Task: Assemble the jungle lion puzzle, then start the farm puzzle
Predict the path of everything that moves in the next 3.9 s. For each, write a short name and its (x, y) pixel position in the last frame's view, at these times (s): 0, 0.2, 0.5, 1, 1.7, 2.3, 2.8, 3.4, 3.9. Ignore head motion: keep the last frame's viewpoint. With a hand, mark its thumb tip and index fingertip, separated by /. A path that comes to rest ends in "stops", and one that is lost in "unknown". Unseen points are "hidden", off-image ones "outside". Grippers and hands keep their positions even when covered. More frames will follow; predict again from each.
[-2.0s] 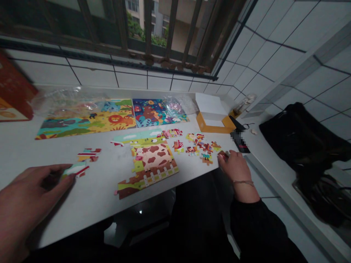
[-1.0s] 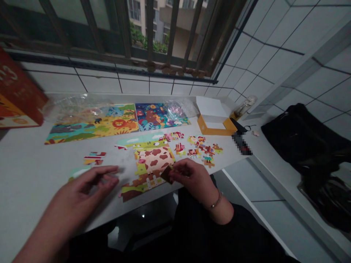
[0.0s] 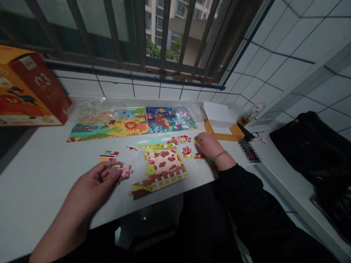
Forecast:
pink and brown pig corner puzzle piece: (124, 172) (124, 173) (122, 175) (117, 176) (112, 181) (109, 180) (106, 180) (104, 185) (102, 202)
pink pig head puzzle piece: (181, 139) (176, 141) (178, 138) (153, 164) (124, 187) (123, 195) (120, 200) (124, 199) (123, 199)
right hand: (196, 144)/(194, 140) (180, 142)/(177, 138) (178, 141)/(174, 135) (153, 162)/(155, 163) (124, 188)/(125, 189) (115, 194)/(117, 187) (123, 207)/(119, 196) (130, 205)/(126, 204) (127, 205)/(130, 203)

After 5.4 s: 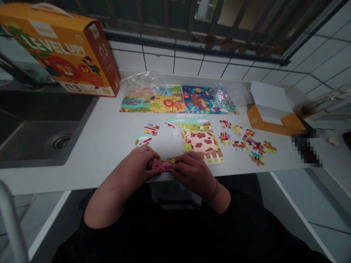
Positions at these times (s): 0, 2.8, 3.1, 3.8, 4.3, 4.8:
pink pig head puzzle piece: (166, 165) (170, 158) stops
green and cream sheep puzzle piece: (237, 129) (237, 129) (237, 129) (238, 126) (169, 145) (157, 147)
left hand: (161, 169)/(157, 165) (172, 162)/(175, 161) (176, 166)/(177, 166) (179, 181)/(178, 160) (174, 173)/(174, 159) (173, 168)/(172, 160)
right hand: (170, 170)/(171, 171) (263, 146)/(260, 145) (249, 139)/(247, 137) (237, 122)/(243, 125) (171, 145)/(169, 144) (158, 147)/(155, 145)

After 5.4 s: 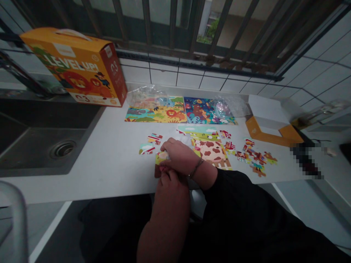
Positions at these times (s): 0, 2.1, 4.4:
right hand: (162, 163)/(162, 151) (256, 158)/(255, 160) (257, 162)/(254, 163)

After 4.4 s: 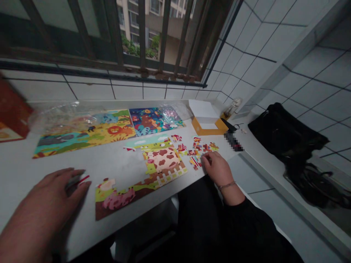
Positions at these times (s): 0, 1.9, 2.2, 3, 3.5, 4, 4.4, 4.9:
red roof peak puzzle piece: (197, 140) (197, 140) (197, 140) (198, 138) (187, 136) (122, 153) stops
right hand: (204, 158)/(203, 159) (199, 155)/(198, 156) (208, 141)/(205, 140) (197, 142)/(194, 138) (185, 140)/(184, 133) (119, 155)/(114, 147) (121, 152)/(118, 147) (124, 154)/(123, 153)

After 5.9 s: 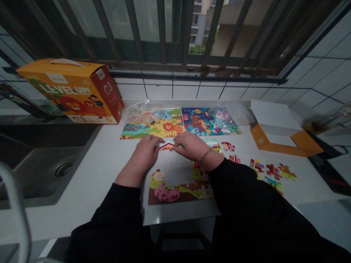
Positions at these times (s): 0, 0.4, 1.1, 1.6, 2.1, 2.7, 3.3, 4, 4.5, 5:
red, yellow and purple barn edge puzzle piece: (257, 165) (257, 165) (257, 165) (257, 165) (258, 162) (190, 160) (159, 161) (157, 166) (157, 167) (158, 164)
left hand: (158, 148)/(163, 143) (160, 148)/(166, 148) (164, 149)/(166, 147) (168, 151)/(165, 153) (161, 151)/(160, 152) (155, 151)/(156, 152) (156, 156)/(154, 159) (149, 182)/(150, 161) (150, 180)/(154, 165) unknown
right hand: (173, 149)/(175, 149) (173, 148)/(176, 149) (175, 157)/(177, 156) (260, 184)/(257, 186) (261, 168)/(257, 161) (195, 156)/(195, 157) (160, 161)/(157, 157) (158, 167)/(158, 159) (156, 168)/(158, 161) (158, 177)/(161, 174)

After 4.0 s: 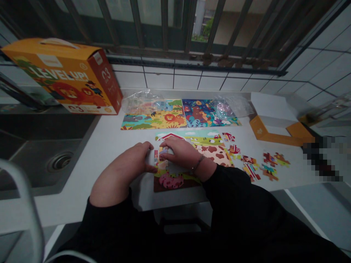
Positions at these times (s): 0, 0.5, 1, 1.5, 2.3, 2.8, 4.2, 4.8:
red barn window puzzle piece: (229, 137) (229, 137) (229, 137) (229, 137) (228, 134) (205, 129) (161, 142) (160, 143)
right hand: (161, 157)/(160, 149) (159, 157)/(160, 150) (162, 165)/(165, 162) (266, 154)/(266, 155) (224, 136)/(233, 137) (206, 133)/(207, 127) (161, 144)/(162, 144) (162, 144)/(161, 144)

